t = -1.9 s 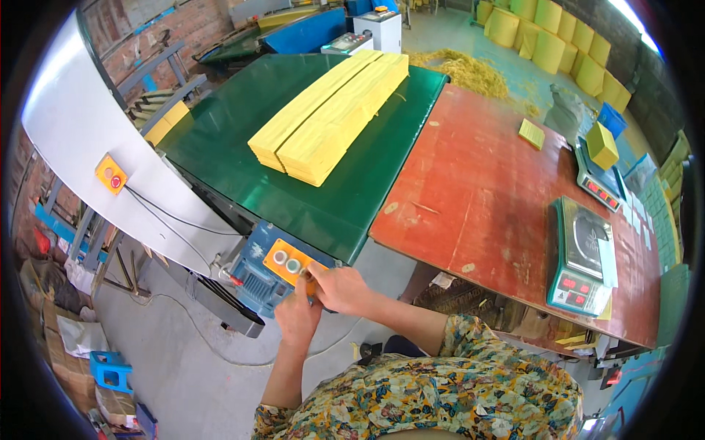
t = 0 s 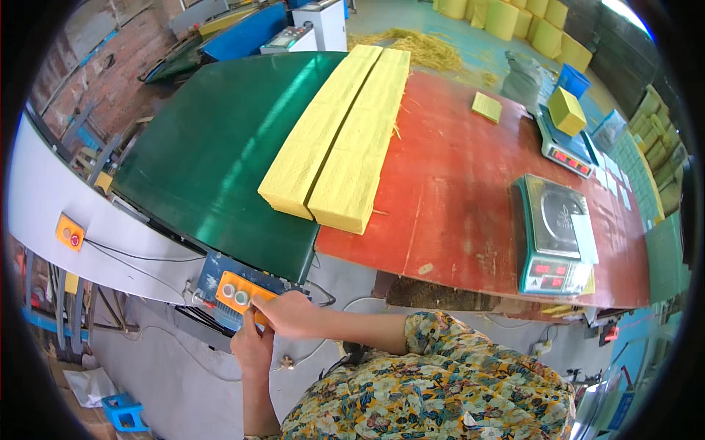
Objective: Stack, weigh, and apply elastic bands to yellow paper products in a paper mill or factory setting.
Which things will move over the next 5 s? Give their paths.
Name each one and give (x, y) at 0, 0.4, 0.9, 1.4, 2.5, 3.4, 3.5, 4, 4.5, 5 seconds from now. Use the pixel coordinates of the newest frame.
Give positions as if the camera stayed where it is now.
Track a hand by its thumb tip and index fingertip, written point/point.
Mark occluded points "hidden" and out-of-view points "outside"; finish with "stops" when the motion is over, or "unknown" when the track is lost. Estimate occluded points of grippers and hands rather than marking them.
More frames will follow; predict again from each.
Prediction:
stack of yellow paper: (343, 202) (343, 202) (343, 202) (343, 202) (395, 200) (424, 258) (416, 254) (424, 261) (580, 224) (565, 228)
left hand: (268, 323)/(253, 307) (267, 321)/(255, 305) (264, 323)/(253, 308) (325, 235)/(327, 212) (377, 185)/(380, 167) (408, 249)/(410, 220) (393, 243)/(392, 212) (384, 252)/(382, 232) (541, 216)/(542, 206) (552, 222)/(561, 218)
right hand: (270, 319)/(262, 305) (268, 317)/(262, 302) (265, 321)/(259, 302) (399, 241)/(401, 232) (388, 221)/(386, 223) (425, 276)/(423, 277) (420, 280)/(419, 283) (436, 289)/(419, 287) (583, 266)/(596, 240) (583, 255)/(584, 256)

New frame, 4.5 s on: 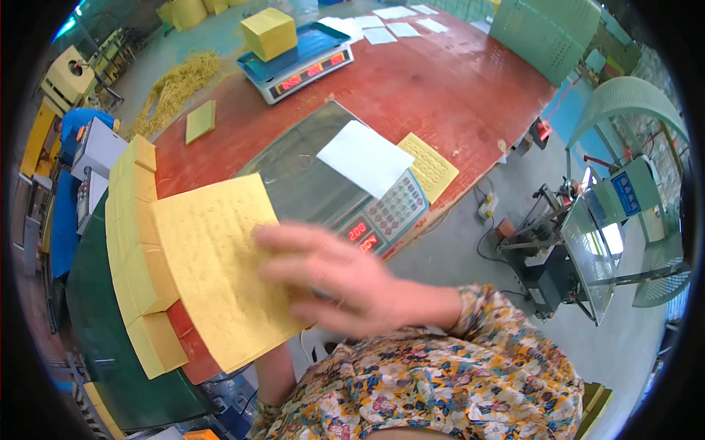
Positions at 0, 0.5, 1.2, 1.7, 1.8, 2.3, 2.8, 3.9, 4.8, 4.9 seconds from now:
stack of yellow paper: (229, 271) (269, 240) (259, 251) (314, 230) (320, 222) (321, 147) (309, 161) (317, 160) stops
stack of yellow paper: (154, 277) (154, 277) (154, 277) (154, 277) (154, 277) (154, 277) (154, 277) (216, 305) (248, 328) (248, 329)
pale blue paper sheet: (366, 158) (365, 160) (465, 152) (462, 157) stops
left hand: (236, 253)/(246, 221) (265, 232)/(286, 199) (285, 363)/(295, 332) (351, 300)/(349, 273) (359, 263)/(354, 238) (330, 178)/(314, 164) (277, 224)/(283, 213) (213, 307)/(191, 292) (238, 331)/(217, 315) (239, 333)/(218, 316)
right hand: (301, 297)/(275, 260) (396, 164)/(405, 158) (484, 160)/(488, 163) (482, 161)/(487, 141) (456, 161)/(452, 138) (369, 130)/(344, 105) (333, 140)/(310, 128) (238, 289)/(235, 271) (271, 328)/(274, 325) (294, 335)/(295, 333)

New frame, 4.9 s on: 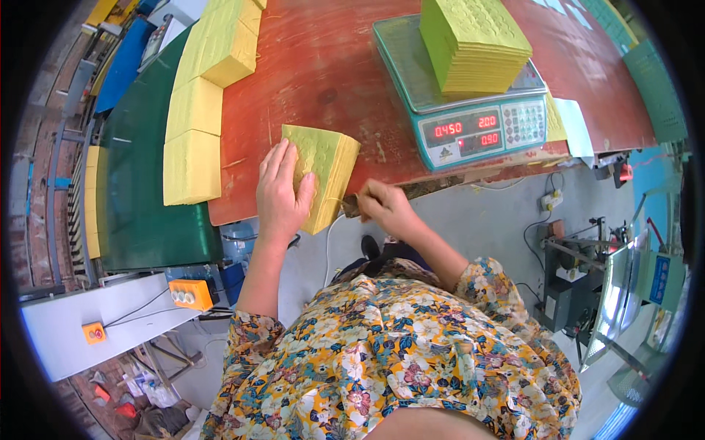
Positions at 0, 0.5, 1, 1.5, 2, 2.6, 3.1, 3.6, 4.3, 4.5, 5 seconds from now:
stack of yellow paper: (474, 42) (474, 42) (474, 42) (474, 42) (474, 42) (474, 42) (474, 42) (474, 42) (463, 74) (456, 56) (466, 53)
stack of yellow paper: (319, 174) (322, 189) (319, 186) (312, 195) (327, 189) (350, 204) outside outside outside outside outside
left hand: (308, 173)/(294, 146) (308, 190)/(298, 159) (314, 185)/(303, 153) (307, 192)/(302, 162) (343, 225)/(360, 206) (335, 232)/(329, 209) outside outside outside outside (372, 109)/(385, 96)
right hand: (361, 203)/(362, 203) (375, 190)/(371, 193) (365, 228)/(369, 237) (320, 166)/(311, 134) (309, 180)/(318, 149) (354, 189)/(366, 157) outside outside (518, 6)/outside outside (553, 127)/(526, 111)

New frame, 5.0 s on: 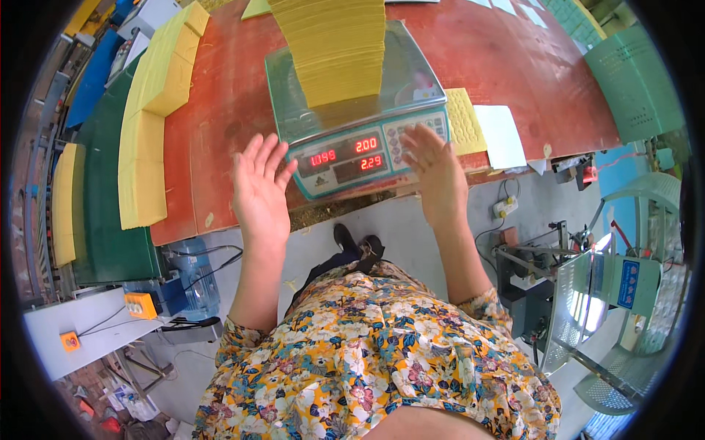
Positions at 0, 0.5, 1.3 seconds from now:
left hand: (232, 154)/(259, 134) (243, 190)/(267, 175) (240, 159)/(266, 150)
right hand: (450, 140)/(419, 125) (449, 182)/(426, 173) (433, 169)/(413, 165)

